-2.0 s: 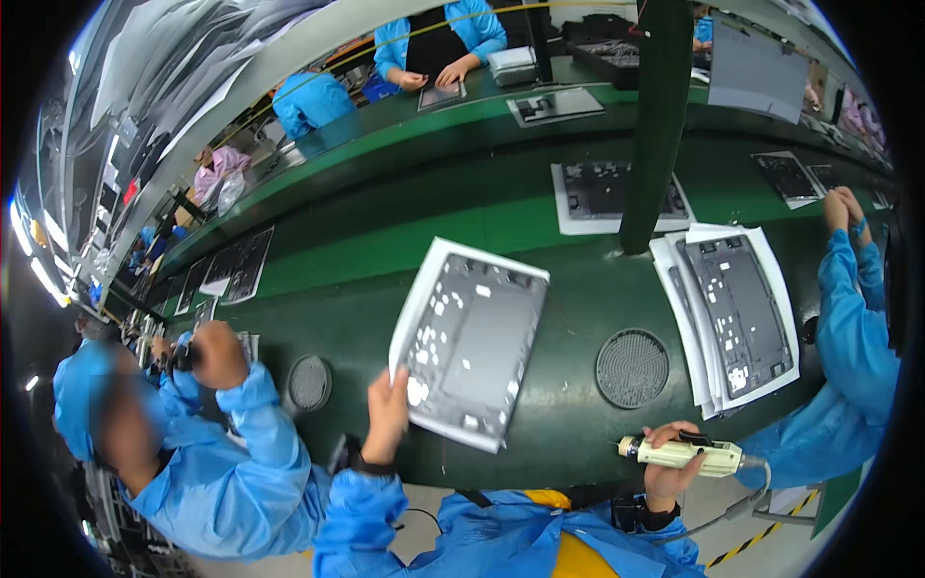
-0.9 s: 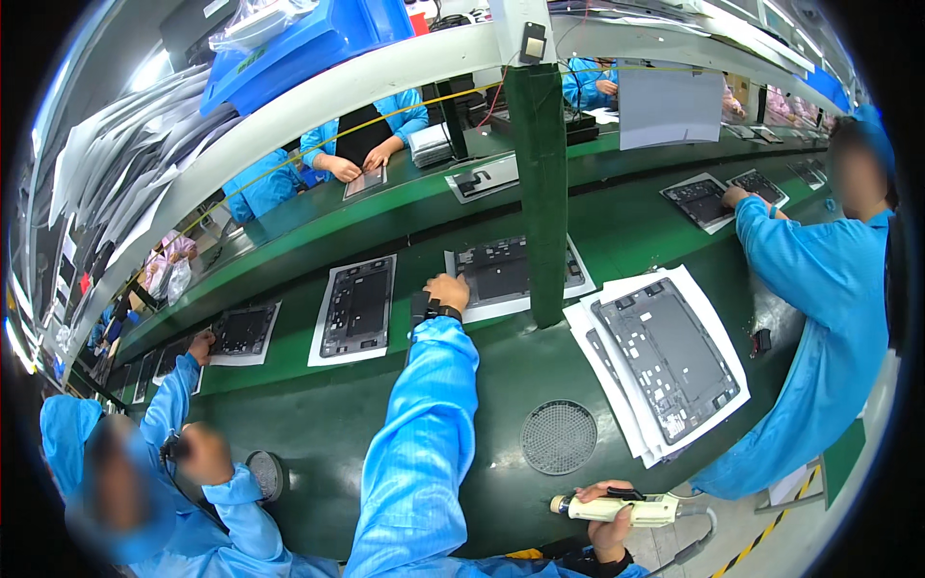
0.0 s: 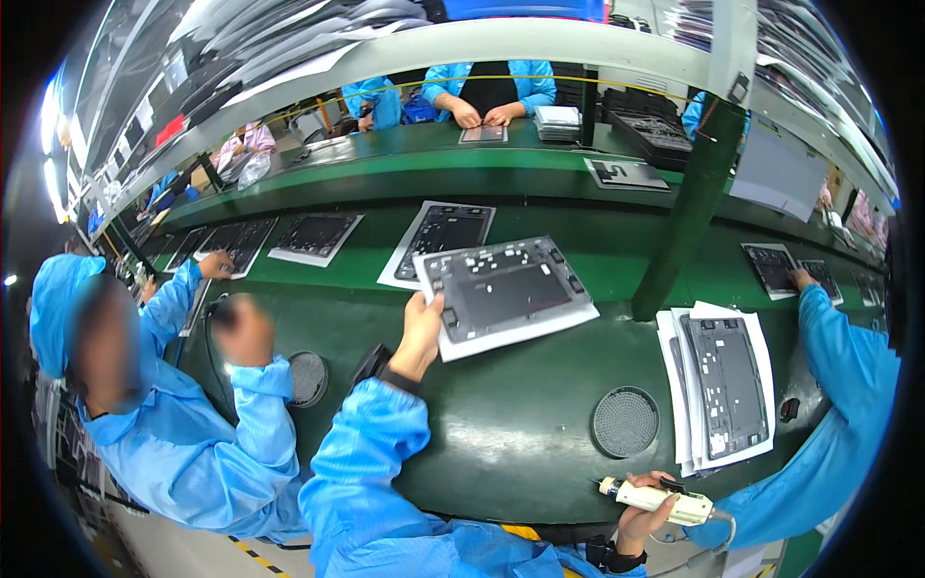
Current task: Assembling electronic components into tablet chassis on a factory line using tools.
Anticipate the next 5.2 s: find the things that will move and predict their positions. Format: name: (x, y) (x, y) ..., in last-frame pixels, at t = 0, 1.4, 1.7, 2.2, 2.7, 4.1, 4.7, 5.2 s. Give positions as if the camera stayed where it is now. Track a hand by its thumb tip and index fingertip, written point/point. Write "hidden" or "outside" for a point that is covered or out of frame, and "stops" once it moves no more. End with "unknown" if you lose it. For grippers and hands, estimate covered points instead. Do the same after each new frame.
cream electric screwdriver: (661, 500) (647, 487) (653, 438) (690, 390) (680, 387) (554, 357) (553, 363) (656, 366)
tablet chassis on white sheet: (506, 293) (519, 456) (522, 457) (517, 470) stops
left hand: (441, 296)/(445, 288) (487, 398)/(493, 383) (484, 397)/(492, 386) (491, 404)/(493, 389) (491, 403)/(493, 390) (507, 402)/(503, 391) (506, 400)/(503, 390) (493, 402)/(509, 395)
right hand: (678, 495)/(659, 474) (627, 472)/(633, 451) (634, 437)/(622, 421) (675, 374)/(655, 367) (664, 371)/(647, 365) (546, 350)/(533, 343) (512, 367)/(520, 357) (630, 351)/(615, 337)

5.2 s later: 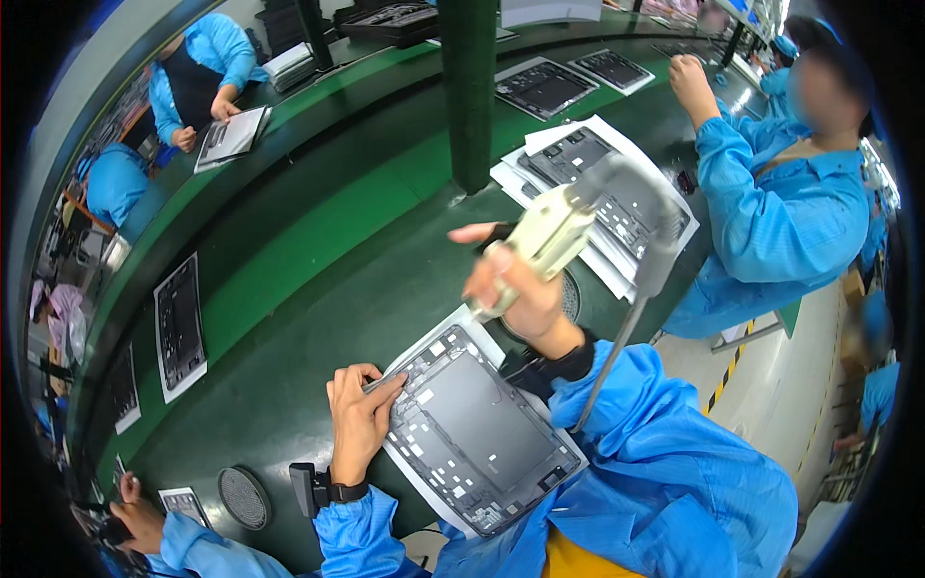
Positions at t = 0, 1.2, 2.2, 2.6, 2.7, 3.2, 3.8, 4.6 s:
cream electric screwdriver: (538, 246) (562, 246) (369, 345) (357, 373) (359, 372) (571, 309) (630, 345) (628, 342)
tablet chassis on white sheet: (477, 429) (477, 429) (477, 429) (477, 429) (477, 429) (477, 429) (477, 429) (454, 429)
left hand: (394, 393)/(401, 375) (394, 401)/(379, 382) (396, 405)/(380, 386) (396, 406)/(379, 386) (397, 405)/(381, 385) (395, 401)/(379, 384) (379, 390)/(346, 377) (433, 505)/(450, 500)
right hand: (492, 253)/(462, 243) (552, 227)/(517, 225) (347, 344)/(335, 344) (340, 395)/(341, 380) (340, 398)/(342, 382) (602, 287)/(519, 274) (662, 326)/(612, 315) (649, 325)/(605, 316)

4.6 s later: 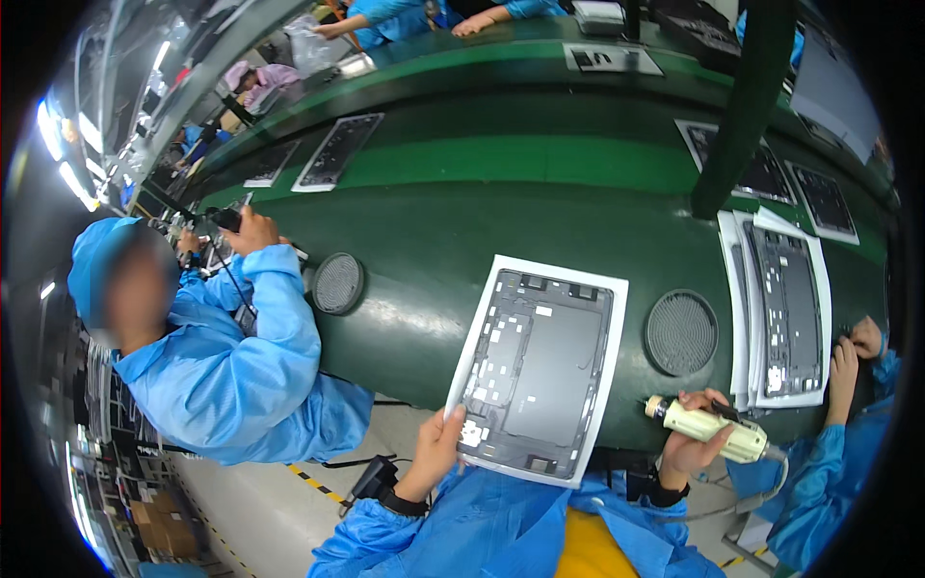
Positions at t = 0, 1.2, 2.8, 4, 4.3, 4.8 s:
cream electric screwdriver: (708, 428) (706, 429) (666, 446) (700, 446) (699, 368) (743, 286)
tablet chassis on white sheet: (539, 370) (519, 137) (455, 134) stops
tablet chassis on white sheet: (740, 162) (740, 162) (637, 132) (546, 343) stops
left hand: (462, 409)/(475, 420) (466, 154)/(458, 151) (586, 119)/(570, 120) (498, 436)/(509, 439) (519, 259)/(509, 244) (538, 277)/(538, 261)
right hand: (732, 429)/(712, 391) (723, 419)/(708, 398) (653, 436)/(665, 413) (688, 421)/(709, 393) (663, 358)/(670, 337) (722, 260)/(711, 249)

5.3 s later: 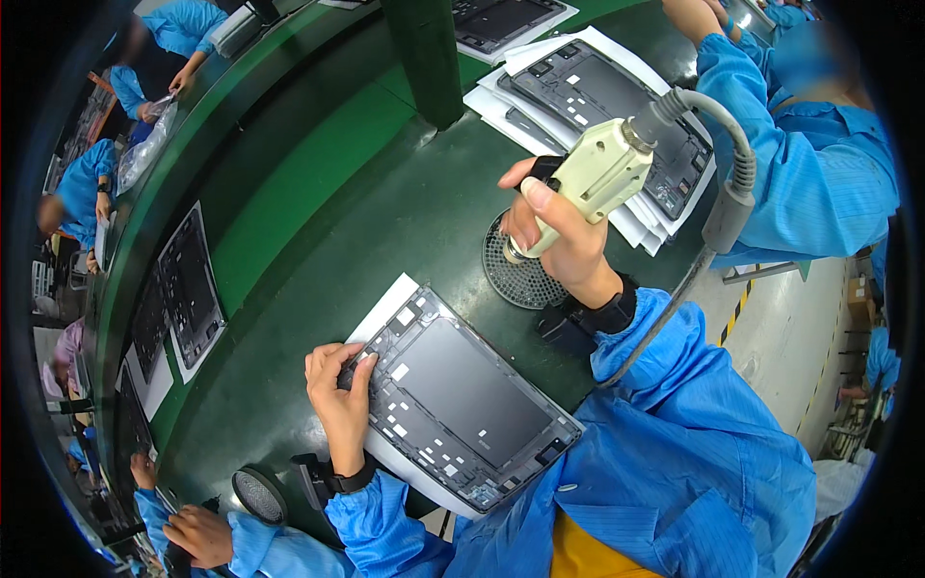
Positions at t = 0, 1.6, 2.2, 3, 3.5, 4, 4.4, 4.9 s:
cream electric screwdriver: (581, 188) (351, 309) (335, 322) (586, 176) (575, 176) (587, 186) (328, 338) (315, 335)
left hand: (371, 362)/(360, 351) (381, 353)/(368, 344) (379, 355)/(367, 344) (371, 371)/(372, 354) (370, 373)/(370, 354) (366, 383)/(349, 356) (373, 387)/(351, 362) (373, 381)/(353, 359)
right hand: (530, 186)/(506, 182) (328, 304)/(314, 303) (312, 338)/(315, 334) (542, 166)/(522, 174) (532, 166)/(506, 167) (570, 153)/(518, 153) (308, 330)/(290, 323) (293, 332)/(287, 328)

